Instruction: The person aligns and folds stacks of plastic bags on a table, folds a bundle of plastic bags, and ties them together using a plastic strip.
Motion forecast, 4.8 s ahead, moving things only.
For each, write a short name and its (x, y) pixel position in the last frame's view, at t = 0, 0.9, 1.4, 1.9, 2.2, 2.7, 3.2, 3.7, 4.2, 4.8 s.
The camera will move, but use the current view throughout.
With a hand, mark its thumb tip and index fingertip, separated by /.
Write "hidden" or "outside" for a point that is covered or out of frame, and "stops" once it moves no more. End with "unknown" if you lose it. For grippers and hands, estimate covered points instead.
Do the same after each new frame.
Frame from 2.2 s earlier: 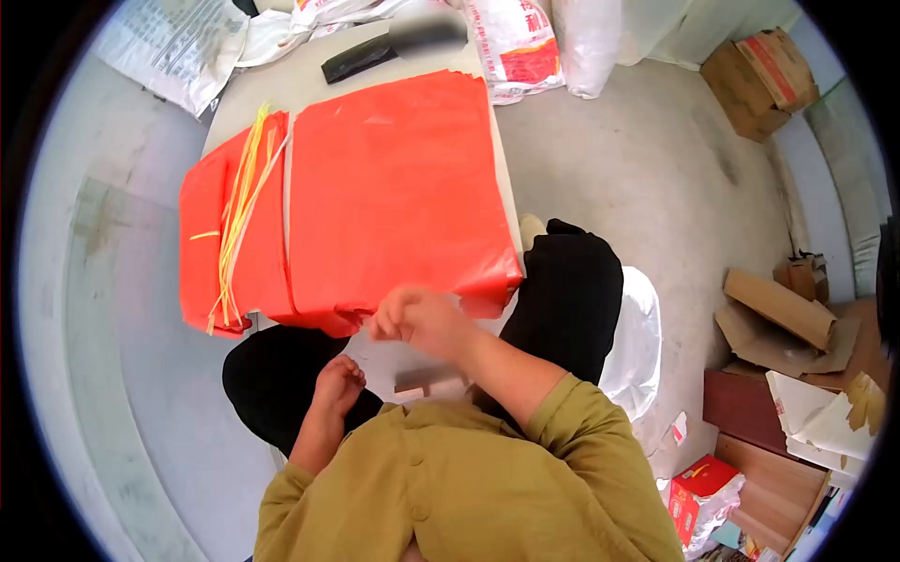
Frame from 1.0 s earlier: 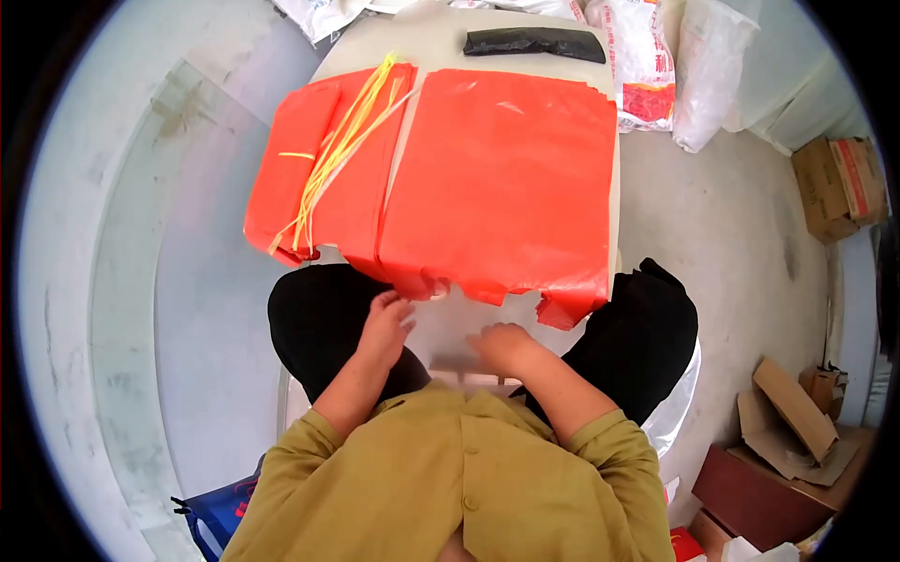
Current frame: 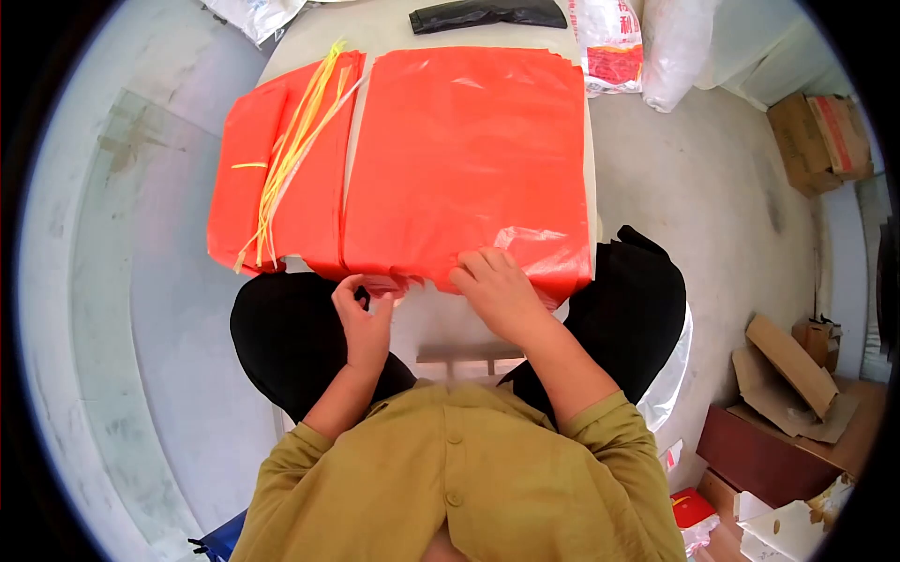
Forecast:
left hand: (387, 298)/(359, 276) (432, 271)/(432, 258) (437, 267)/(432, 257) (429, 261)/(433, 247) (437, 265)/(433, 251) (405, 252)/(407, 237) (332, 245)/(339, 227) (339, 241)/(345, 230) (367, 298)/(343, 266) (350, 310)/(338, 279)
right hand: (474, 292)/(462, 277) (475, 272)/(466, 250) (470, 265)/(470, 260) (473, 268)/(467, 252) (468, 261)/(470, 258) (465, 252)/(468, 257) (481, 229)/(474, 240) (484, 230)/(472, 234) (463, 265)/(461, 262) (382, 362)/(366, 337)

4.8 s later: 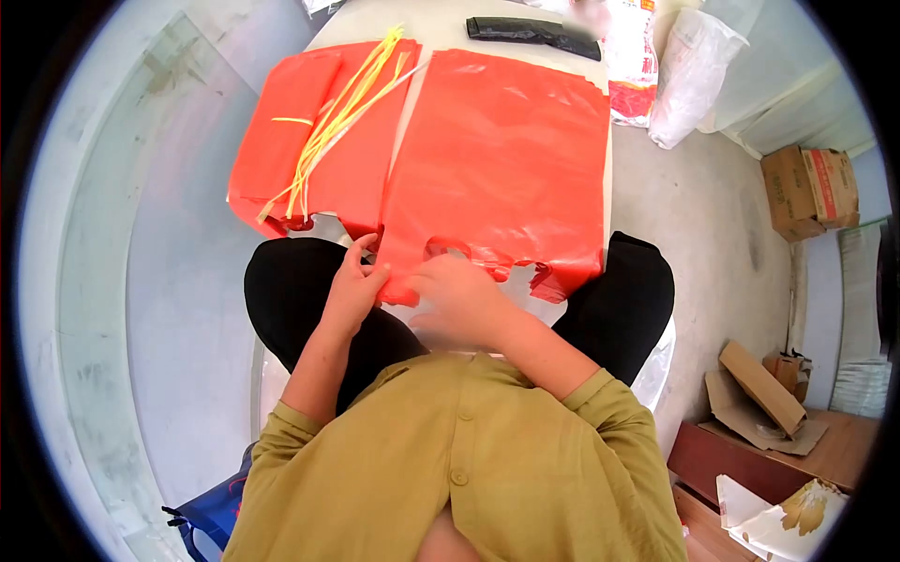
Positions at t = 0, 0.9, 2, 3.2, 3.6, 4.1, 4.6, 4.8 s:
left hand: (389, 269)/(377, 240) (396, 233)/(407, 209) (432, 208)/(423, 195) (434, 207)/(423, 192) (432, 206)/(423, 185) (434, 206)/(424, 182) (440, 210)/(438, 191) (462, 241)/(475, 222)
right hand: (422, 319)/(413, 290) (448, 256)/(450, 228) (496, 229)/(499, 213) (494, 229)/(491, 206) (469, 249)/(472, 213) (497, 245)/(487, 220) stops

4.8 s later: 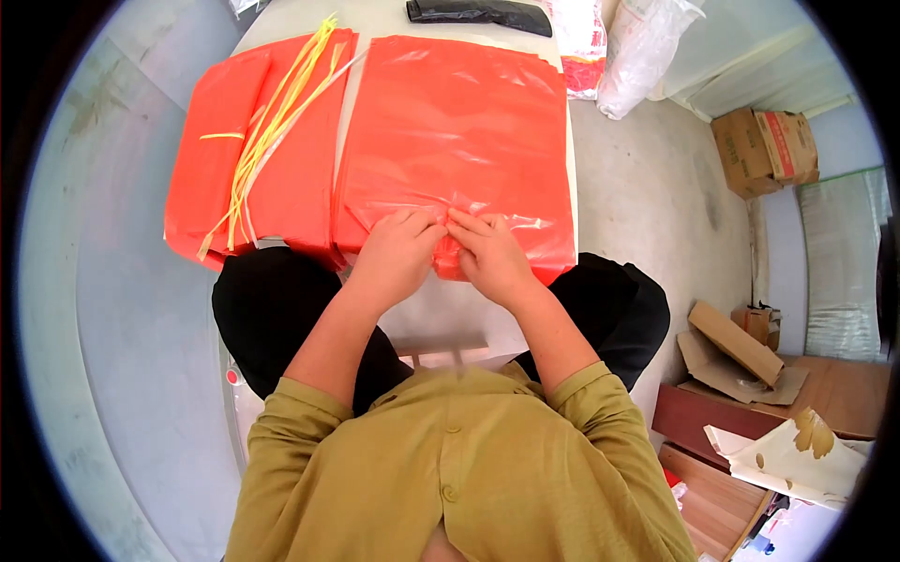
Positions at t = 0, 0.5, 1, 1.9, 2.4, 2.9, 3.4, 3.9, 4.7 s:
left hand: (428, 251)/(440, 229) (419, 254)/(442, 234) (431, 257)/(443, 235) (454, 246)/(440, 236) (450, 234)/(434, 238) (448, 229)/(427, 239) (448, 226)/(429, 237) (446, 222)/(427, 237) (452, 245)/(440, 243)
right hand: (467, 253)/(450, 225) (483, 267)/(449, 230) (466, 260)/(454, 226) (471, 238)/(464, 226) (573, 226)/(549, 220) (584, 232)/(575, 223) (592, 208)/(578, 201) (586, 214)/(583, 204) (551, 309)/(548, 293)

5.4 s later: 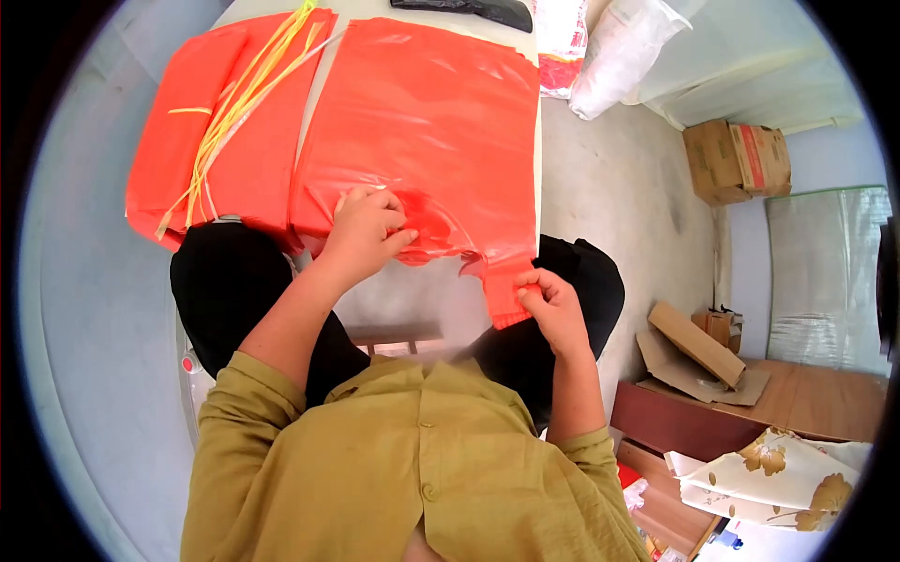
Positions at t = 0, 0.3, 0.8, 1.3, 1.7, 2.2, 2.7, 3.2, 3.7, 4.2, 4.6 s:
left hand: (408, 234)/(397, 233) (405, 249)/(402, 239) (405, 254)/(407, 243) (404, 256)/(408, 243) (403, 252)/(407, 242) (406, 253)/(410, 241) (404, 258)/(410, 244) (403, 254)/(409, 245) (405, 231)/(413, 208) (389, 218)/(383, 190) (385, 217)/(373, 201)
right hand: (520, 292)/(514, 287) (482, 233)/(477, 229) (458, 213)/(445, 205) (438, 213)/(432, 208) (431, 214)/(425, 205) (423, 201)/(428, 194) (427, 210)/(424, 202) (417, 209)/(418, 193) (430, 217)/(435, 189) (478, 281)/(494, 281) (486, 258)/(494, 244)

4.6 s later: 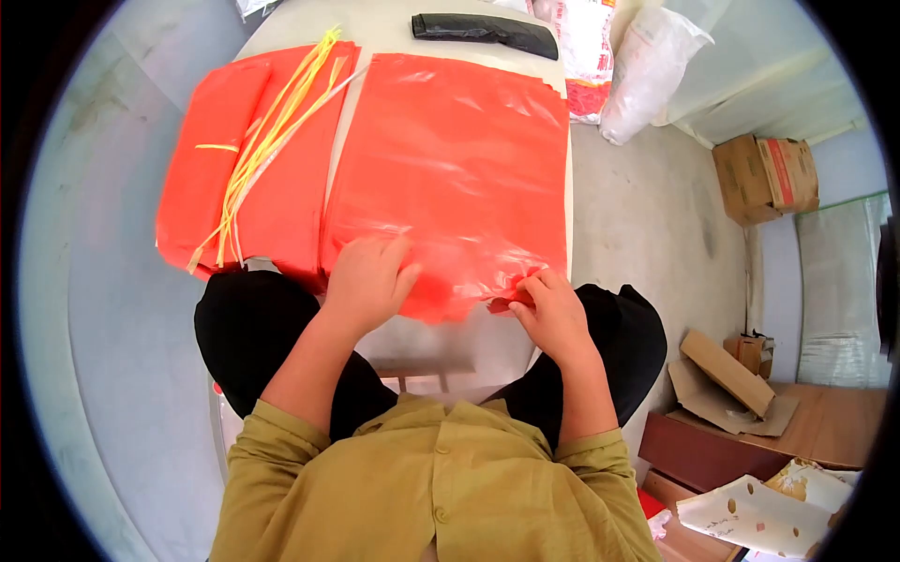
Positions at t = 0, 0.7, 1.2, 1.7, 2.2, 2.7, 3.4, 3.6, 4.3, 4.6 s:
stack of red plastic bags: (451, 177) (446, 177) (447, 176) (446, 180) (442, 174) (442, 178) (495, 294) stops
stack of white and red plastic bags: hidden hidden hidden hidden hidden hidden (413, 156) (423, 157) (445, 162) (464, 172)
left hand: (415, 268)/(403, 251) (353, 272)/(349, 241) (350, 267)/(347, 243) (333, 253)/(339, 251) (329, 255)/(337, 252) (316, 246)/(331, 240) (292, 231)/(304, 212) (329, 237)/(304, 213) (438, 250)/(428, 230) (342, 140)/(321, 116)
right hand: (516, 305)/(524, 291) (517, 302)/(526, 267) (541, 296)/(547, 279) (544, 307)/(554, 285) (543, 308)/(553, 284) (541, 312)/(552, 285) (577, 289)/(591, 264) (579, 233)/(602, 212) (576, 179)/(580, 172) (589, 181)/(590, 165)

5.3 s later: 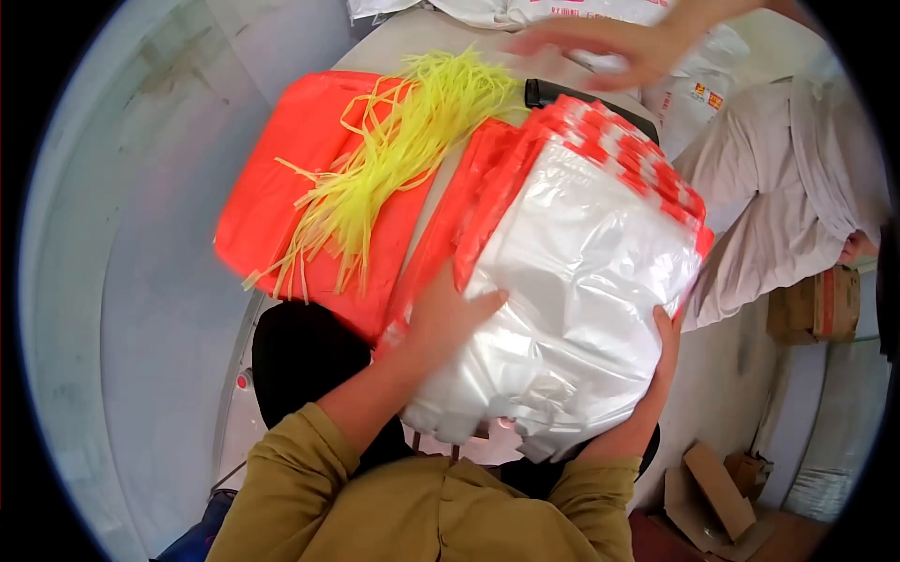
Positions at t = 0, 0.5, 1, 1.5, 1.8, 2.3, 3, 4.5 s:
stack of white and red plastic bags: (562, 288) (557, 271) (563, 271) (561, 266) (565, 284) (577, 304) stops
left hand: (510, 291)/(463, 254) (500, 259)/(459, 192) (505, 256)/(469, 193) (517, 290)/(551, 251) (512, 289)/(547, 252) (504, 388)/(534, 356) (479, 388)/(503, 350) (448, 380)/(444, 341)
right hand: (656, 306)/(665, 286) (645, 281)/(652, 264) (672, 287)/(679, 273) (555, 293)/(572, 252) (552, 363)/(570, 317) (555, 410)/(557, 398) (545, 409)/(549, 399) (551, 399)/(555, 387)

